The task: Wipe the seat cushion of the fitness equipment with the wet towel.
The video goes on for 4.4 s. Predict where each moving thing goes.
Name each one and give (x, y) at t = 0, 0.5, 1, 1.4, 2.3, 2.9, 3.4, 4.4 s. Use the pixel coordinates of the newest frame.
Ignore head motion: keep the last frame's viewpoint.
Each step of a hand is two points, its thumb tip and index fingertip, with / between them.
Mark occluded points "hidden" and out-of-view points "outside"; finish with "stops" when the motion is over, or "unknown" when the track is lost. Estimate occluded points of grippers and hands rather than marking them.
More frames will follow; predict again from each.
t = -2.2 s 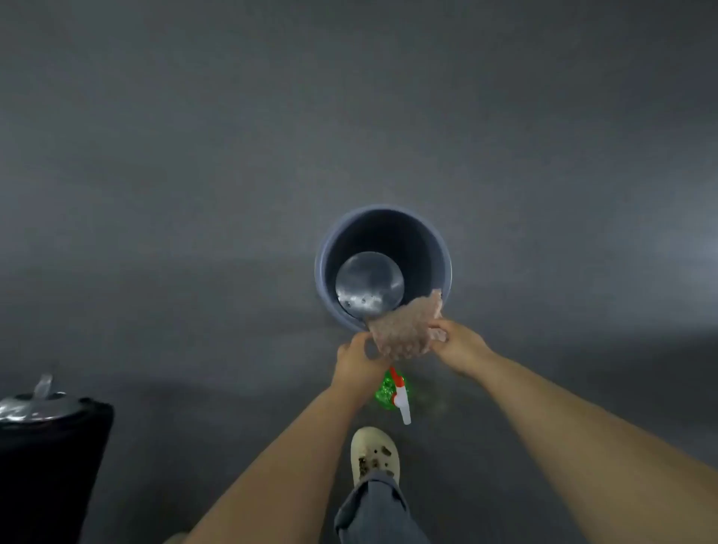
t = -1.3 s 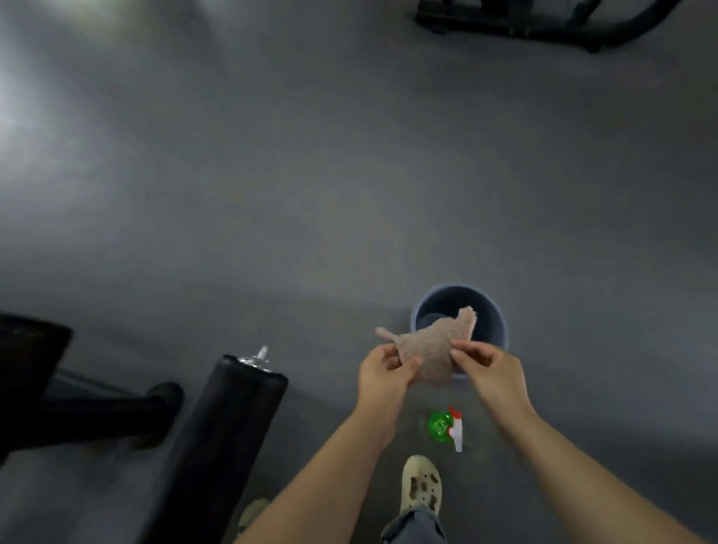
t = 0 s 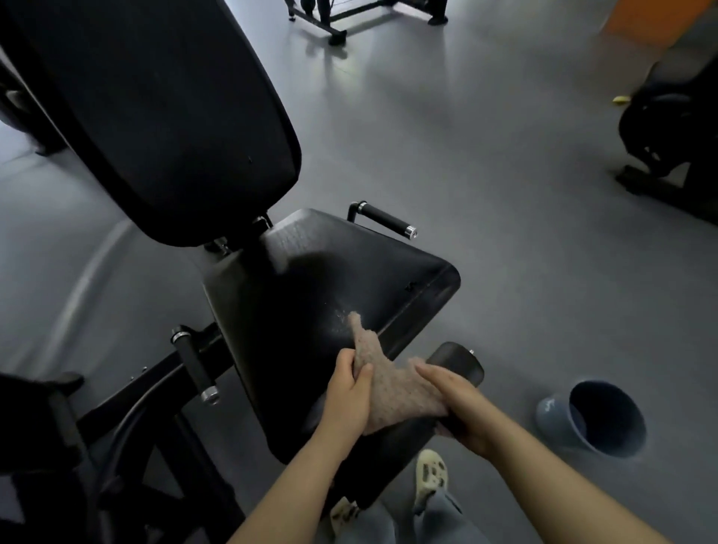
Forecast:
pinkish-beige towel: (395, 389) (401, 335) (395, 326) (385, 324) (384, 329) (392, 321) (386, 321) (415, 267)
left hand: (368, 360)/(370, 362) (360, 318)/(360, 308) (375, 340)/(355, 316) (347, 308)/(313, 291) (392, 310)/(389, 291) (372, 311)/(369, 293) (358, 317)/(343, 286) (453, 278)/(461, 256)
right hand: (412, 363)/(405, 380) (427, 350)/(423, 327) (430, 340)/(431, 337) (435, 325)/(436, 318) (397, 308)/(394, 301) (435, 331)/(444, 334) (435, 320)/(451, 314) (462, 266)/(443, 273)

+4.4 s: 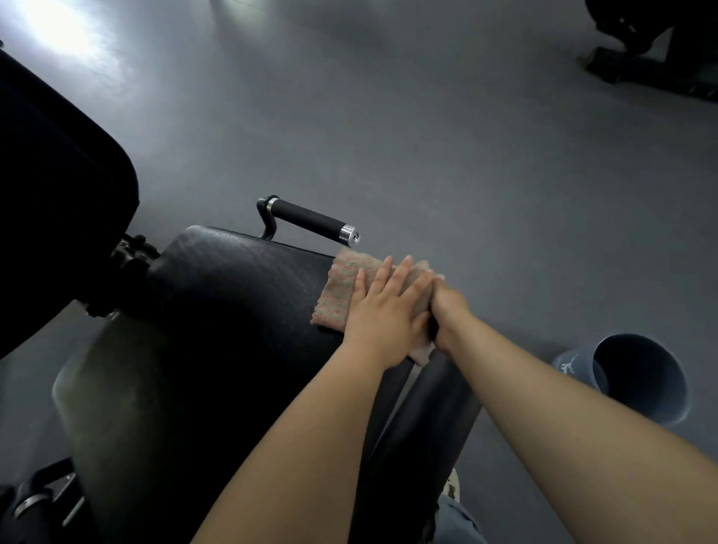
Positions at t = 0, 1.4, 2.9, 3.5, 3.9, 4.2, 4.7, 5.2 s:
pinkish-beige towel: (365, 294) (375, 299) (331, 386) outside outside outside outside outside
left hand: (426, 304)/(431, 262) (433, 290)/(422, 253) (388, 409)/(368, 353) outside outside outside outside outside
right hand: (435, 273)/(410, 290) (436, 282)/(406, 286) (408, 367)/(364, 373) outside (351, 486)/(305, 507) outside outside outside

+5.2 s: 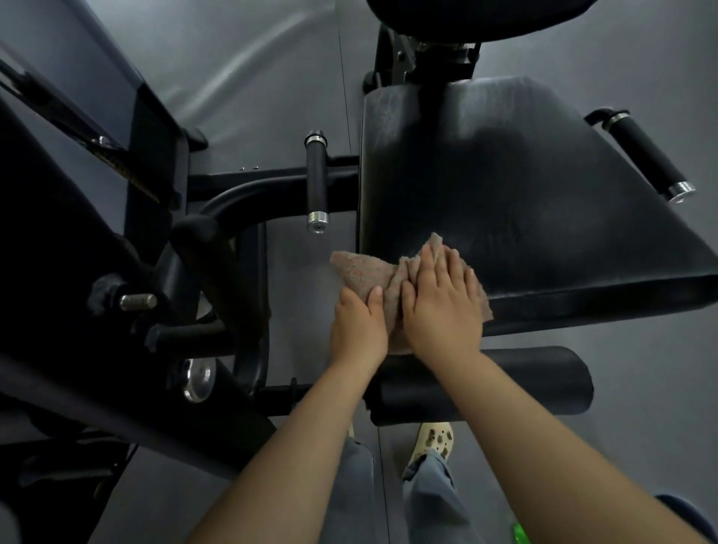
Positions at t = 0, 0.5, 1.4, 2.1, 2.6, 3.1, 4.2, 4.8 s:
pinkish-beige towel: (404, 287) (402, 291) (410, 307) (641, 280) (660, 254) (639, 256) (651, 236) (634, 230)
left hand: (373, 282)/(359, 282) (383, 296)/(350, 276) (391, 350)/(379, 279) (629, 290)/(640, 238) (714, 249)/(664, 205) (703, 276)/(670, 240) (711, 227)/(655, 192) outside/(669, 231)
right hand: (409, 276)/(430, 237) (406, 297)/(427, 259) (422, 314)/(445, 272) (653, 291)/(685, 257) (699, 257)/(670, 266) (711, 251)/(670, 252) (665, 243)/(635, 253) (655, 275)/(636, 271)

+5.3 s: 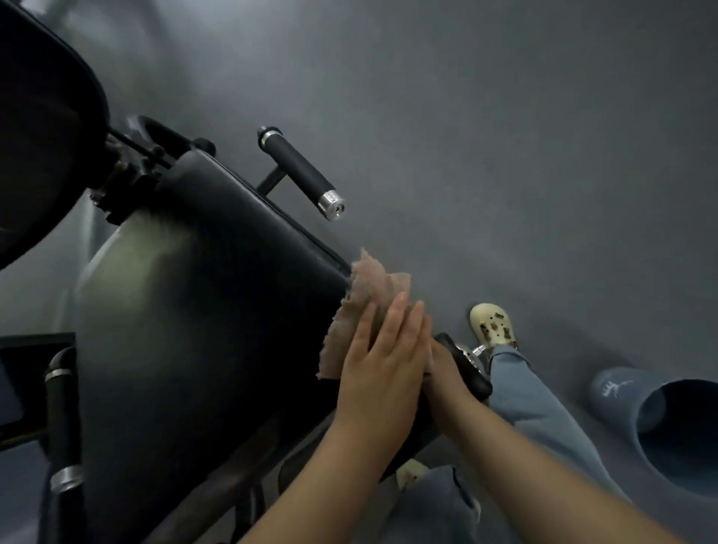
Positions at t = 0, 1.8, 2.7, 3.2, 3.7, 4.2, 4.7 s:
pinkish-beige towel: (365, 317) (315, 434) (260, 500) (303, 462) (291, 471) outside (258, 497)
left hand: (416, 365)/(411, 305) (276, 449)/(264, 439) (245, 487)/(260, 461) (289, 422)/(274, 390) (270, 436)/(256, 428) (159, 533)/(191, 479) (219, 488)/(209, 460)
right hand: (400, 347)/(387, 340) (324, 390)/(329, 373) (330, 386)/(312, 403) (209, 424)/(206, 419) (173, 481)/(143, 477) (126, 537)/(100, 515) (107, 535)/(99, 509)

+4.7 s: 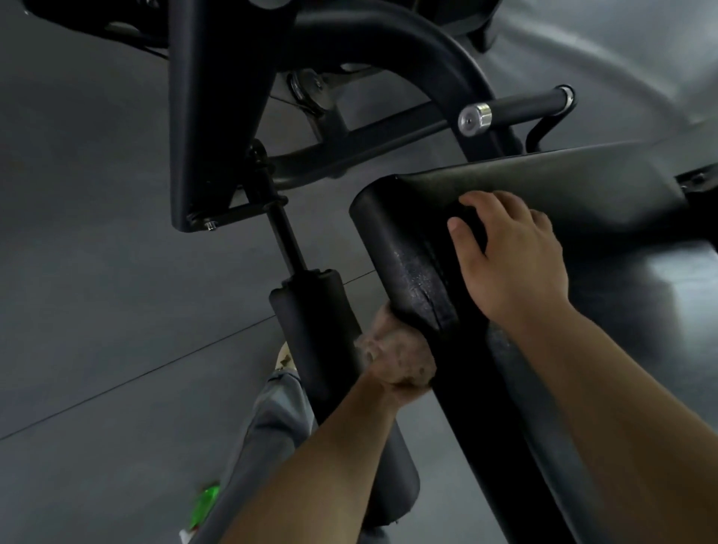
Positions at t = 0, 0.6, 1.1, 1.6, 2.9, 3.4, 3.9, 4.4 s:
pinkish-beige towel: (396, 348) (343, 198) (445, 233) (529, 333) outside (582, 540) (627, 503) (640, 458)
left hand: (413, 300)/(454, 311) (398, 185)/(397, 198) (460, 254)/(454, 172) (567, 412)/(576, 298) outside/(607, 510) outside/(634, 532) outside/(661, 471) (690, 496)/(708, 425)
right hand: (454, 220)/(465, 192) (455, 212)/(460, 197) (503, 218)/(480, 203) (651, 402)/(621, 383) outside (607, 533)/(550, 512) (661, 504)/(620, 486) (689, 432)/(623, 433)

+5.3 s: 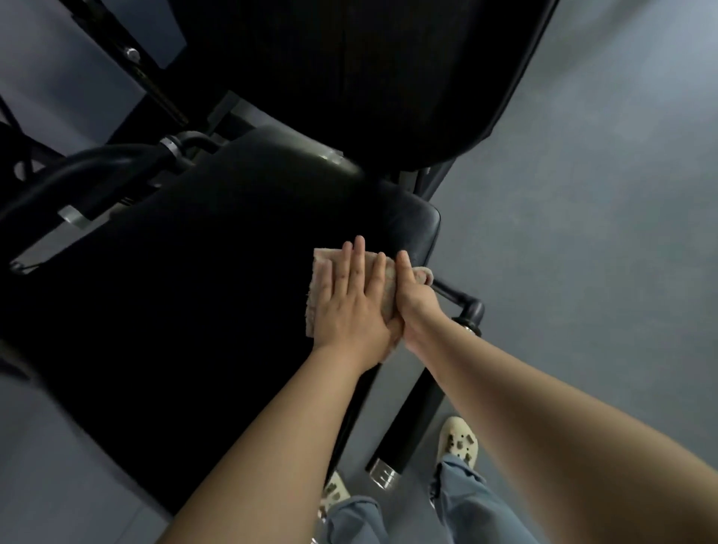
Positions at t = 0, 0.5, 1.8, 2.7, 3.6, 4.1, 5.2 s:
pinkish-beige towel: (361, 293) (358, 316) (399, 231) (384, 236) (156, 497) (221, 384) (210, 394)
left hand: (399, 304)/(374, 241) (371, 334)/(347, 279) (425, 229)/(379, 198) (415, 267)/(354, 235) outside (293, 415)/(209, 404) (165, 378)/(150, 367)
right hand: (398, 252)/(388, 276) (371, 303)/(369, 314) (404, 203)/(405, 216) (372, 234)/(380, 190) outside/(91, 502) (194, 410)/(197, 335) (246, 361)/(274, 338)

